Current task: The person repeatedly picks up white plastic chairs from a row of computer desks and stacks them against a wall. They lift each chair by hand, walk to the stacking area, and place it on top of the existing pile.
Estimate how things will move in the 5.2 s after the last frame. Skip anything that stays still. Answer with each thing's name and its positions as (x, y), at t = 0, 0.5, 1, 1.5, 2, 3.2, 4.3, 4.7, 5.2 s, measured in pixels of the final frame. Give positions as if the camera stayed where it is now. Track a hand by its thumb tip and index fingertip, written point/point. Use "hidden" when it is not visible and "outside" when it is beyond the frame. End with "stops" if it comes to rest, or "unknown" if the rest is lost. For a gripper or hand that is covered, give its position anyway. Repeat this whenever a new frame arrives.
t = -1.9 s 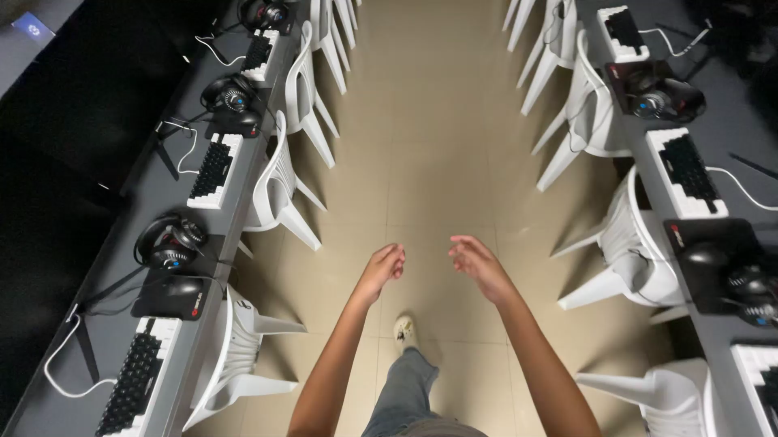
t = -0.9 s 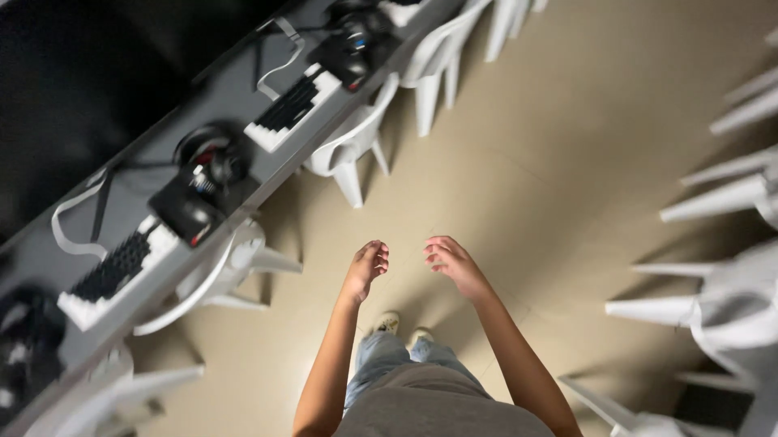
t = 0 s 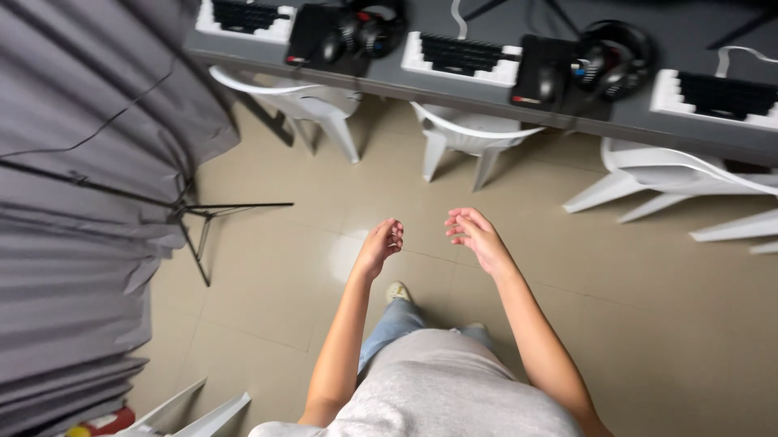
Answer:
white plastic chair: (298, 107) (298, 107) (298, 107) (301, 132) (302, 135) (346, 213) (609, 389) outside outside
left hand: (393, 220)/(399, 230) (264, 197)/(275, 201) (220, 128)/(235, 129) (238, 95)/(253, 105) (248, 106)/(254, 109) (277, 194)/(281, 198) (586, 334)/(581, 339) (763, 377)/(739, 374) outside
right hand: (460, 218)/(452, 217) (340, 170)/(335, 172) (297, 101)/(302, 106) (323, 117)/(322, 124) (326, 127)/(324, 128) (356, 256)/(355, 254) outside outside outside

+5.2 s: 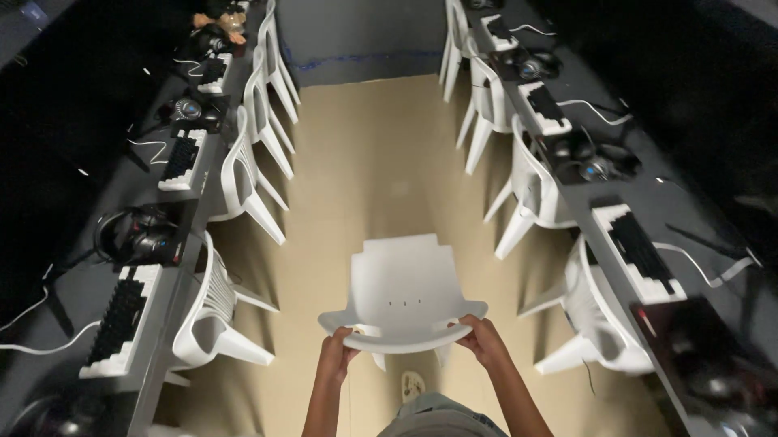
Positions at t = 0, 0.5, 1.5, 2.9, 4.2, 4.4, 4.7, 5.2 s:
white plastic chair: (402, 300) (377, 194) (359, 84) (339, 45) (333, 40) (329, 35) (323, 35) (322, 39)
left hand: (346, 328)/(356, 330) (328, 195)/(336, 200) (322, 64)/(329, 71) (335, 22)/(338, 26) outside outside outside (329, 0)/(325, 2)
right hand: (464, 319)/(456, 320) (417, 180)/(413, 185) (385, 55)/(383, 63) outside outside outside outside outside

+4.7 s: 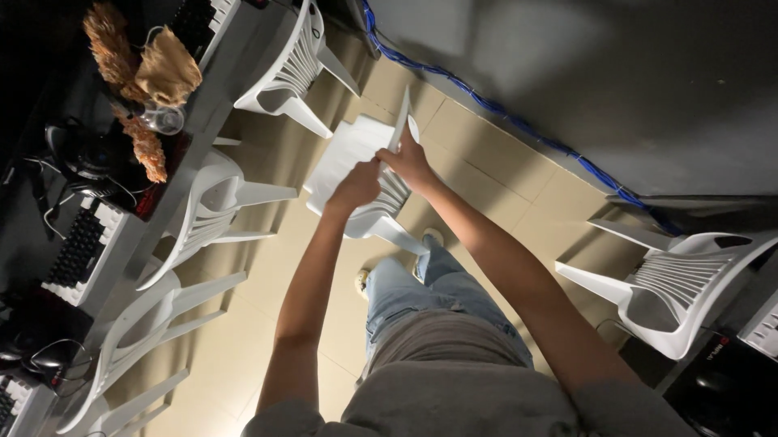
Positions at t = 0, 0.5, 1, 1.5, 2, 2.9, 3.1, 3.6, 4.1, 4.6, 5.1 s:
white plastic chair: (365, 180) (371, 164) (393, 145) (397, 128) (402, 128) (408, 108) (404, 103) (396, 83) (396, 83) (396, 83) hidden
left hand: (371, 180)/(377, 168) (390, 173)/(388, 157) (454, 129)/(441, 123) (465, 80)/(452, 85) (467, 42)/(450, 50) (461, 7)/(447, 3) (446, 30)/(431, 21) (411, 101)/(395, 80) (315, 261)/(293, 249) outside outside
right hand: (379, 155)/(400, 111) (384, 145)/(392, 108) (420, 178)/(433, 141) (452, 131)/(449, 115) (463, 82)/(463, 69) (475, 13)/outside (471, 22)/outside (433, 90)/(438, 47) (328, 228)/(303, 201) (212, 426)/(173, 422) outside

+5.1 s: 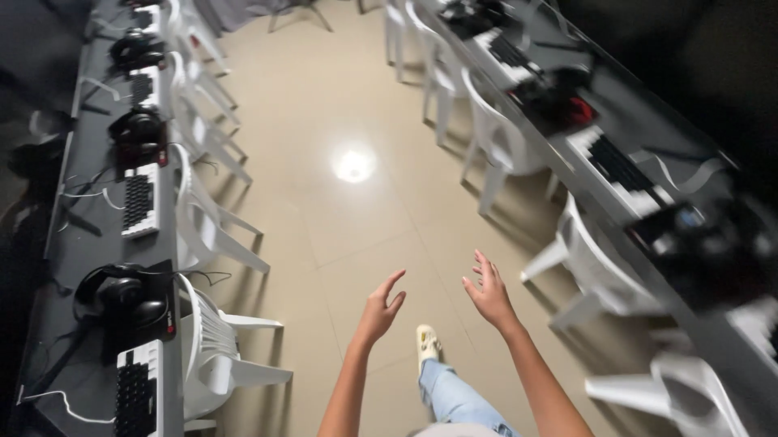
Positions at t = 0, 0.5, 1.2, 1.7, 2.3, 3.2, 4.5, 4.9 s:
white plastic chair: (399, 30) (399, 30) (399, 30) (399, 30) (399, 30) (391, 50) (389, 58) (372, 61)
left hand: (404, 293)/(402, 270) (351, 189)/(344, 176) (348, 67)/(343, 62) (335, 13)/(331, 11) outside outside outside/(354, 4) (344, 10)/(348, 18)
right hand: (463, 280)/(477, 249) (415, 148)/(422, 124) (401, 56)/(408, 42) outside outside outside (357, 2)/(359, 9) outside

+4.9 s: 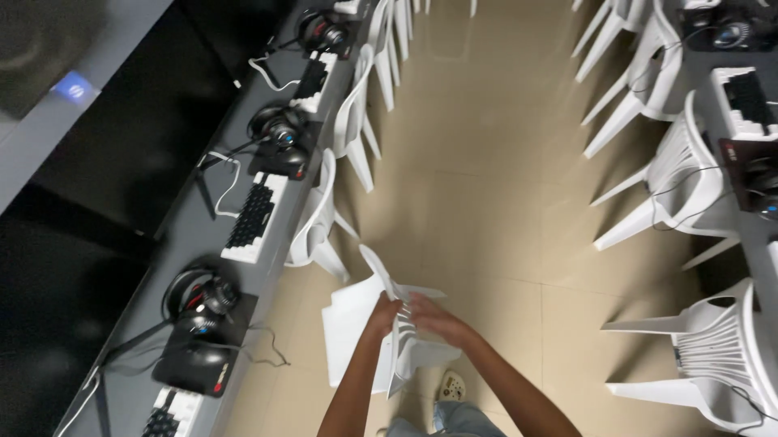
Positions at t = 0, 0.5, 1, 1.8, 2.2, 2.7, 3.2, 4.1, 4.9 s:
white plastic chair: (377, 330) (449, 284) (486, 205) (492, 19) outside outside outside outside outside
left hand: (403, 303)/(403, 290) (436, 249)/(436, 240) (422, 135)/(435, 167) outside outside outside outside outside outside
right hand: (418, 321)/(412, 294) (449, 305)/(459, 278) (511, 172)/(512, 170) (532, 8)/(535, 9) outside outside outside outside outside

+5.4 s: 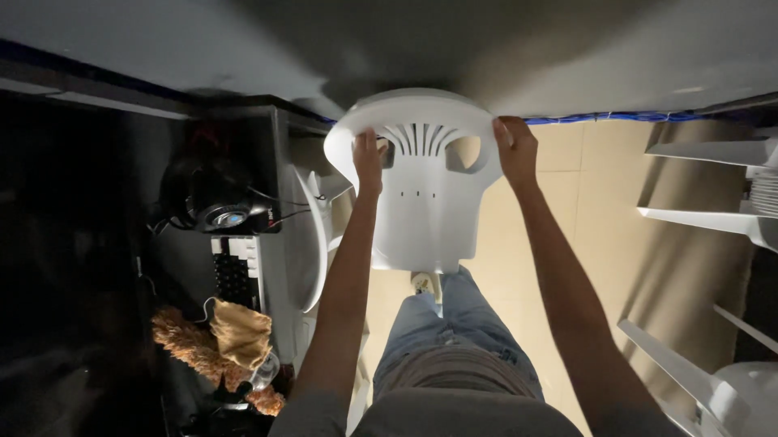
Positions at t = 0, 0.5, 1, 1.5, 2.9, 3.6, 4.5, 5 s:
white plastic chair: (416, 188) (420, 175) (442, 174) (460, 173) (450, 163) (450, 163) hidden hidden
white plastic chair: (417, 182) (418, 175) (440, 173) (458, 169) (444, 155) (444, 155) hidden hidden
left hand: (368, 130)/(374, 127) (339, 120)/(325, 122) (374, 117)/(353, 122) (387, 121)/(372, 117) (342, 336)/(327, 322) outside outside outside
right hand: (494, 122)/(496, 122) (494, 118)/(500, 114) (529, 111)/(532, 108) (544, 96)/(551, 97) (364, 294)/(349, 272) outside outside outside

